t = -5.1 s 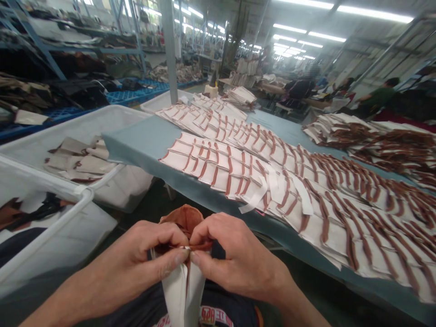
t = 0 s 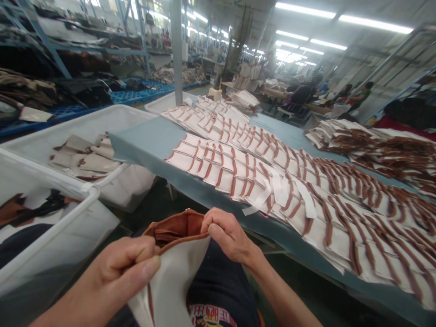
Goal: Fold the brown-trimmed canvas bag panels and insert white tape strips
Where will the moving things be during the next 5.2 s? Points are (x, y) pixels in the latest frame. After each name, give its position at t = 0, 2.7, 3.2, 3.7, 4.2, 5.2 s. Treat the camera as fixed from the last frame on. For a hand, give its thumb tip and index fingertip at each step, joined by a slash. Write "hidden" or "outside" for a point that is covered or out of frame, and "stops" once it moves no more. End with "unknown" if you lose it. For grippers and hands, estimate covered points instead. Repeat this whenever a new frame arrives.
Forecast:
brown-trimmed canvas bag: (174, 268) hidden (179, 241) (176, 249) (199, 246) (168, 256)
white tape strip: (258, 203) (255, 185) (207, 235) (195, 216) (205, 216) (195, 234)
right hand: (207, 226)/(204, 239) (257, 182)/(254, 189) (202, 219)/(204, 225) (209, 214)/(205, 226) (208, 214)/(205, 218) (194, 220)/(196, 238)

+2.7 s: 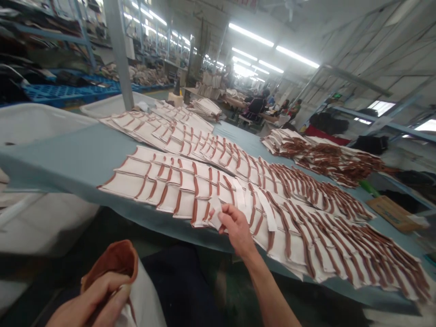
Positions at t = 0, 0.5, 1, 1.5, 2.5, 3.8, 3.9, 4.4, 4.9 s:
white tape strip: (215, 213) outside (121, 298) (141, 290) outside (129, 314) (132, 312) (138, 305) (137, 305)
right hand: (217, 212)/(214, 218) (124, 317)/(131, 320) (144, 293)/(138, 311) (133, 307)/(137, 301) outside (112, 314)/outside (114, 312)/outside (127, 299)/(129, 317) (127, 297)/(130, 315)

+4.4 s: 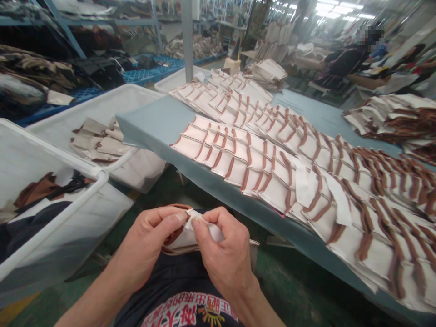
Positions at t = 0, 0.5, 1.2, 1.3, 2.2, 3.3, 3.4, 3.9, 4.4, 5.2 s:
brown-trimmed canvas bag: (187, 236) (188, 238) (181, 236) (178, 234) (165, 241) (203, 283) (204, 282) (203, 286) (201, 296) (193, 284)
white tape strip: (204, 225) (203, 226) (199, 225) (199, 225) (189, 247) (205, 304) (206, 304) (198, 308) (194, 320) (200, 316)
right hand: (199, 217)/(200, 229) (199, 216)/(200, 229) (196, 216)/(196, 230) (194, 217)/(196, 230) (180, 228)/(190, 237) (201, 261)/(207, 253) (202, 261)/(214, 255) (189, 260)/(207, 256) (187, 275)/(203, 270) (212, 259)/(204, 275)

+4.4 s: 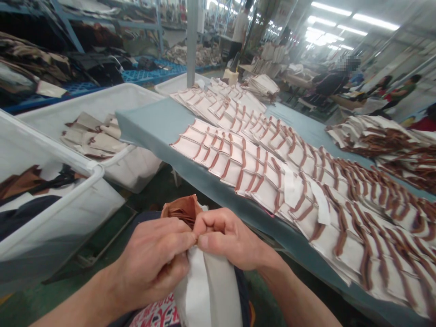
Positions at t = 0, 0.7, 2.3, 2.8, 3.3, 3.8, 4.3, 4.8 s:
brown-trimmed canvas bag: (203, 268) (194, 262) (109, 172) hidden hidden hidden hidden hidden
white tape strip: (198, 286) (200, 288) (128, 155) hidden hidden hidden hidden hidden
brown-trimmed canvas bag: (188, 139) (188, 139) (188, 139) (188, 139) (180, 133) (149, 150) (179, 231) (185, 252)
left hand: (179, 243)/(198, 250) (194, 242)/(183, 263) (69, 123)/(71, 139) (138, 114)/(131, 117) (170, 122)/(169, 130) (160, 149)/(161, 161) (151, 216)/(151, 209) (174, 234)/(176, 246)
right hand: (192, 249)/(204, 249) (212, 241)/(205, 254) unknown

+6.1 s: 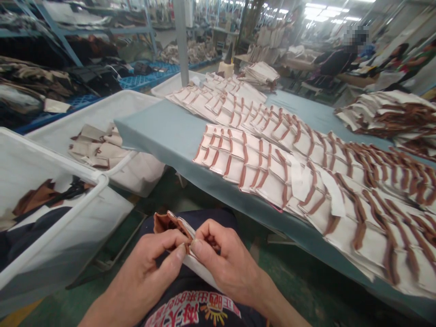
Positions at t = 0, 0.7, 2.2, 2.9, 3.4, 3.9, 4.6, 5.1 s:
brown-trimmed canvas bag: (187, 247) (168, 244) (158, 237) (163, 241) (156, 233) (186, 264) (186, 266) (181, 271)
left hand: (189, 243)/(190, 267) (176, 250)/(182, 271) (174, 241)/(182, 253) (181, 244)/(187, 256) (184, 244)/(196, 247) (179, 249)/(181, 272) (173, 230)/(176, 235) (175, 235)/(180, 247)
right hand: (192, 241)/(200, 255) (185, 263)/(181, 274) (189, 241)/(186, 248) (191, 243)/(187, 254) (196, 242)/(194, 247) (189, 234)/(179, 221) (190, 231)/(193, 245) (183, 230)/(187, 242)

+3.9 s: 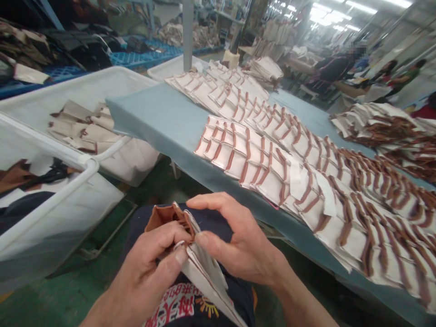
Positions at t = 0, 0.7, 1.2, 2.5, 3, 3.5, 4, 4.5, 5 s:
brown-trimmed canvas bag: (196, 259) (198, 262) (193, 267) (190, 261) (192, 262) (197, 265) (195, 265) (196, 255) (195, 258)
left hand: (188, 243)/(190, 267) (183, 223)/(188, 229) (186, 229)/(191, 242) (189, 228)/(178, 249) (198, 227)/(180, 247) (196, 232)/(184, 252) (193, 236)/(192, 264) (194, 216)/(199, 230) (196, 237)/(186, 250)
right hand: (200, 228)/(191, 214) (202, 226)/(206, 240) (194, 223)/(197, 237) (197, 224)/(192, 228) (201, 233)/(193, 232) (208, 225)/(201, 238) (198, 243)/(203, 248) (207, 231)/(207, 237) (206, 234)/(207, 234)

